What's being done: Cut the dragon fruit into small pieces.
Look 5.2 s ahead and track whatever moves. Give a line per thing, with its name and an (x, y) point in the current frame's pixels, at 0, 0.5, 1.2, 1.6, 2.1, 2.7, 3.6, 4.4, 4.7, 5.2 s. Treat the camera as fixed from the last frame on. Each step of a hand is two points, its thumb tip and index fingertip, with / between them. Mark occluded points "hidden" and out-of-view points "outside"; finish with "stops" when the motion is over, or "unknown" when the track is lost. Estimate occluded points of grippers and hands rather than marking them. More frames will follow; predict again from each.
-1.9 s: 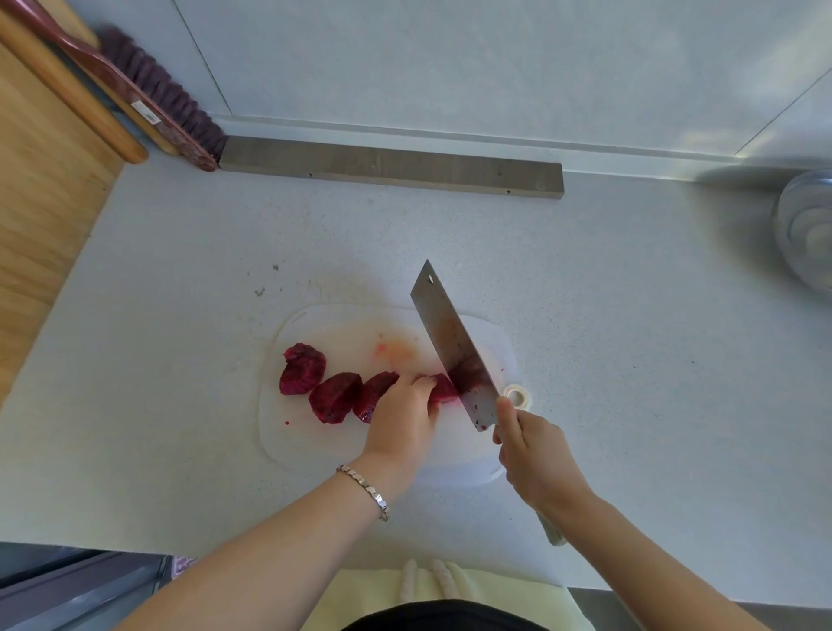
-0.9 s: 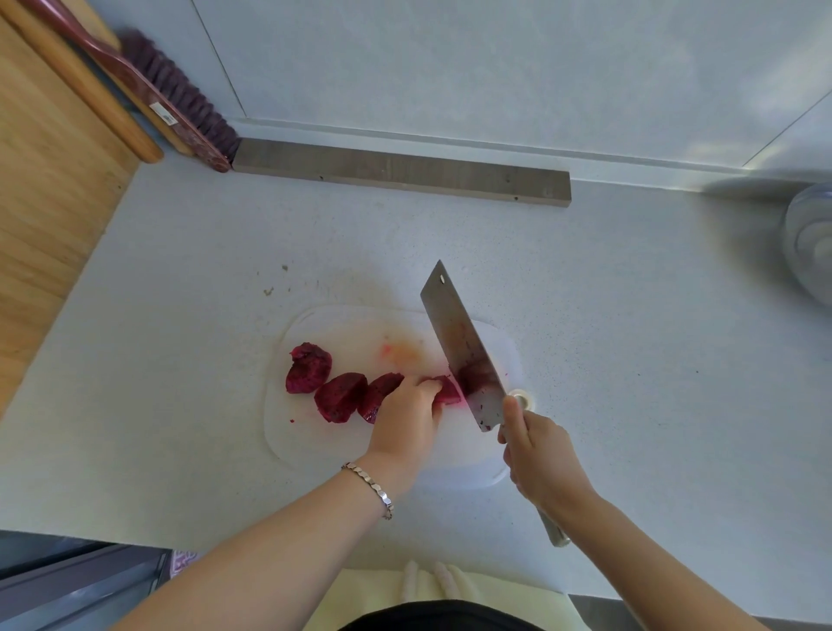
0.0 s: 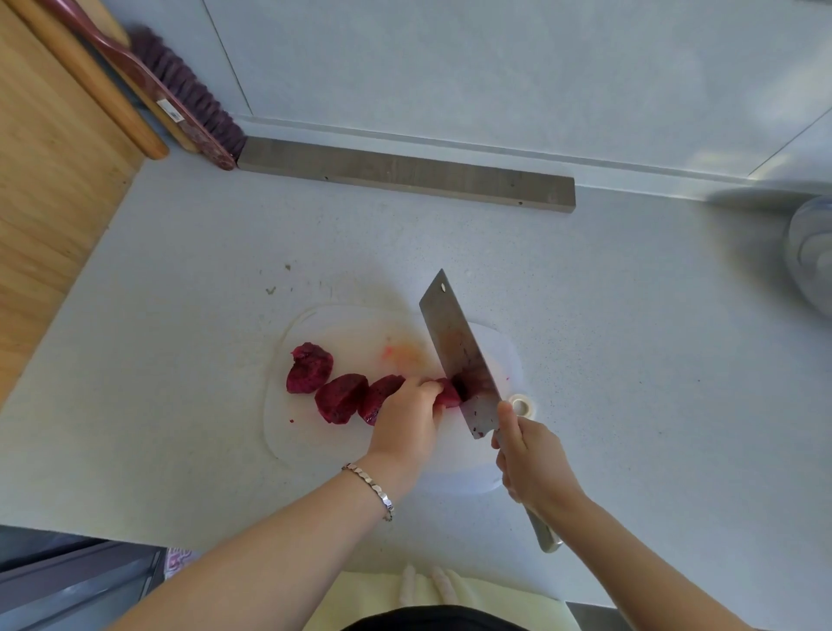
steel cleaver: (464, 360) (456, 363) (466, 351) (458, 360) (447, 362) (464, 353) (462, 350) (447, 360) (456, 358) (440, 361)
right hand: (501, 404)/(492, 450) (515, 412)/(503, 437) (512, 400)/(505, 451) (502, 402)/(507, 455) (486, 408)/(484, 454) (505, 400)/(505, 454) (509, 400)/(509, 447) (487, 401)/(491, 448) (501, 403)/(507, 452) (482, 402)/(488, 448)

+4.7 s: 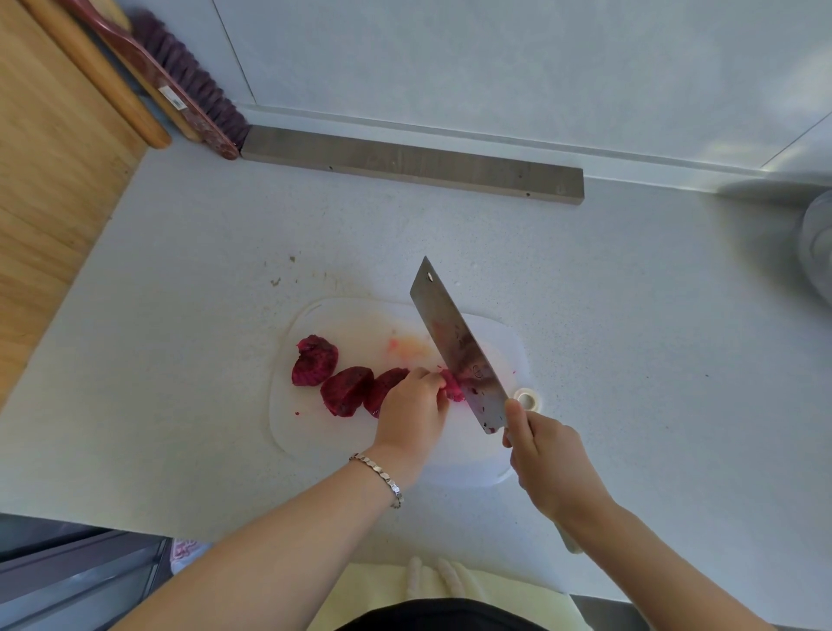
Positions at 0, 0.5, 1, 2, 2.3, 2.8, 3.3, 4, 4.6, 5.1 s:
steel cleaver: (463, 351) (446, 354) (455, 358) (491, 339) (467, 373) (464, 417) (462, 411) (472, 406) (466, 346) (486, 348)
peeled dragon fruit chunk: (451, 385) (449, 386) (450, 388) (440, 415) stops
peeled dragon fruit chunk: (382, 389) (382, 389) (382, 389) (382, 389) (382, 389) (382, 389) (382, 389) (382, 389) (399, 389) (405, 438)
left hand: (441, 386)/(444, 377) (441, 383)/(444, 382) (438, 385)/(444, 383) (442, 370)/(437, 367) (489, 384)/(473, 335) (483, 406)/(489, 341) (496, 373)/(486, 310) (463, 336)/(459, 319) (404, 399)/(400, 355) (403, 431)/(407, 394)
right hand: (509, 397)/(513, 446) (489, 395)/(494, 441) (502, 401)/(508, 451) (536, 393)/(572, 435) (511, 416)/(552, 432) (523, 460)/(541, 435) (521, 417)/(554, 440) (533, 430)/(568, 443) (505, 385)/(508, 439) (523, 393)/(524, 448)

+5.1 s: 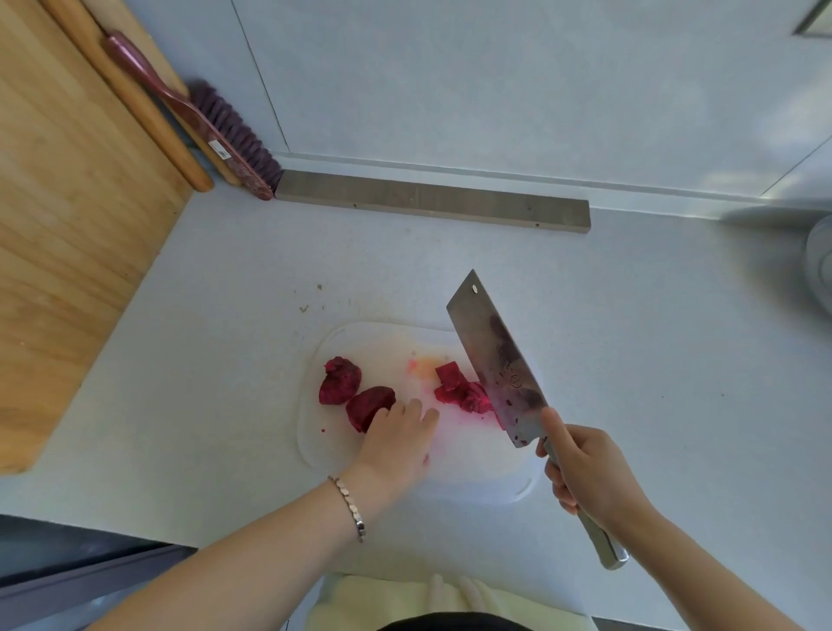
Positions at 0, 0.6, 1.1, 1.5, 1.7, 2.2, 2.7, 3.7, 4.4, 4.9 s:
steel cleaver: (501, 366) (473, 379) (465, 385) (484, 374) (466, 381) (463, 384) (468, 386) (454, 381) stops
peeled dragon fruit chunk: (425, 454) (384, 492) (412, 480) (438, 418) (439, 424) (436, 419) (440, 410) stops
left hand: (423, 448)/(426, 413) (376, 494)/(406, 449) (401, 473)/(420, 456) (393, 451)/(412, 438) (397, 495)/(413, 458) (428, 422)/(434, 404) (436, 417)/(446, 398) stops
right hand: (538, 407)/(540, 461) (510, 418)/(517, 470) (499, 423)/(508, 474) (519, 413)/(524, 465) (504, 421)/(512, 473) (500, 421)/(516, 465) (505, 425)/(521, 475) (492, 422)/(510, 469) (492, 422)/(511, 470) (487, 421)/(502, 465)

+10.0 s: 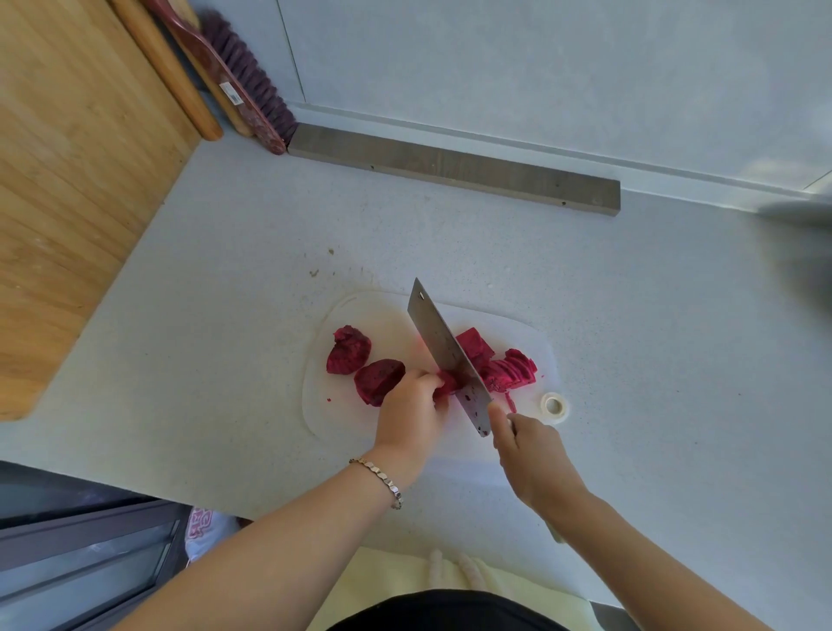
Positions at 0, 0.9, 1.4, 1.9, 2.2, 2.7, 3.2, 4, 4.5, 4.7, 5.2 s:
steel cleaver: (452, 363) (448, 359) (455, 356) (459, 352) (449, 361) (455, 352) (444, 363) (437, 361) (498, 321) (489, 331) (471, 344)
peeled dragon fruit chunk: (446, 384) (444, 384) (446, 383) (446, 381) (443, 384) (443, 381) (437, 385) (434, 390) (455, 370) stops
peeled dragon fruit chunk: (377, 381) (377, 381) (377, 381) (377, 381) (377, 381) (377, 381) (377, 381) (377, 381) (377, 381) (383, 382) (398, 383)
left hand: (440, 389)/(446, 378) (439, 387)/(444, 380) (438, 386)/(442, 376) (437, 385)/(441, 377) (434, 385)/(441, 382) (434, 381)/(438, 377) (432, 384)/(440, 388) (425, 391)/(434, 402) (420, 364)/(431, 362) (406, 379)/(399, 354) (400, 394)/(390, 376)
right hand: (489, 402)/(503, 450) (486, 398)/(502, 444) (496, 400)/(508, 447) (498, 402)/(510, 447) (490, 403)/(509, 451) (497, 402)/(510, 450) (484, 404)/(500, 451) (476, 402)/(494, 450) (535, 372)/(539, 421) (529, 381)/(537, 436) (510, 392)/(517, 440)

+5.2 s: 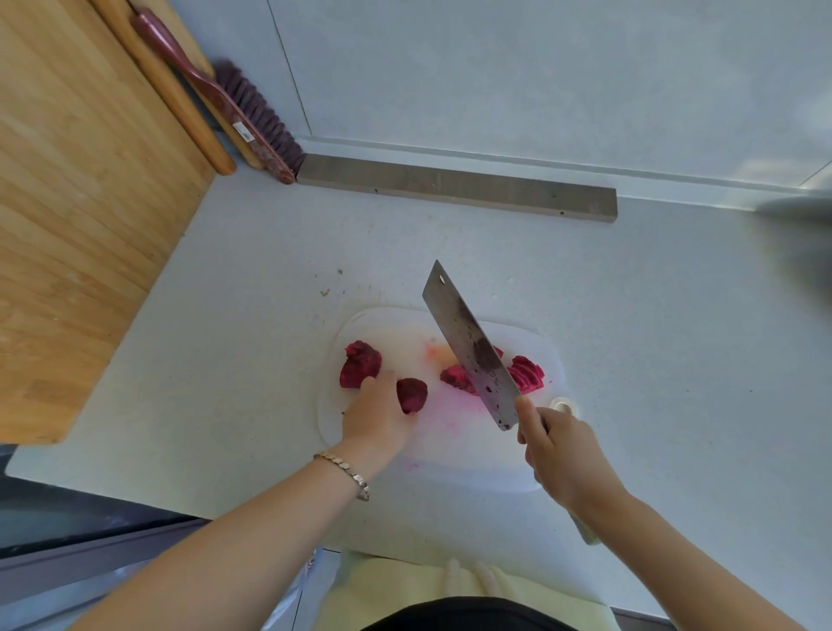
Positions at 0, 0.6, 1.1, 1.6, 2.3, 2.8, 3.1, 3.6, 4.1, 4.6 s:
steel cleaver: (476, 353) (473, 353) (450, 367) (471, 351) (452, 362) (450, 367) (453, 352) (447, 363) (442, 367) (453, 352)
peeled dragon fruit chunk: (458, 377) (458, 377) (484, 378) stops
peeled dragon fruit chunk: (408, 394) (423, 398) (424, 396) (437, 389) stops
left hand: (411, 405)/(400, 388) (419, 460)/(420, 407) (417, 404)/(423, 376) (426, 399)/(433, 371) (427, 400)/(437, 374) (427, 400)/(439, 376) (429, 399)/(438, 375) (427, 400)/(439, 377) (428, 399)/(440, 376) (429, 398)/(433, 376)
right hand: (516, 397)/(526, 444) (513, 398)/(523, 446) (487, 401)/(509, 445) (508, 391)/(515, 438) (487, 401)/(505, 450) (486, 399)/(510, 445) (490, 395)/(505, 439) (483, 398)/(501, 442) (481, 400)/(508, 444) (491, 398)/(508, 443)

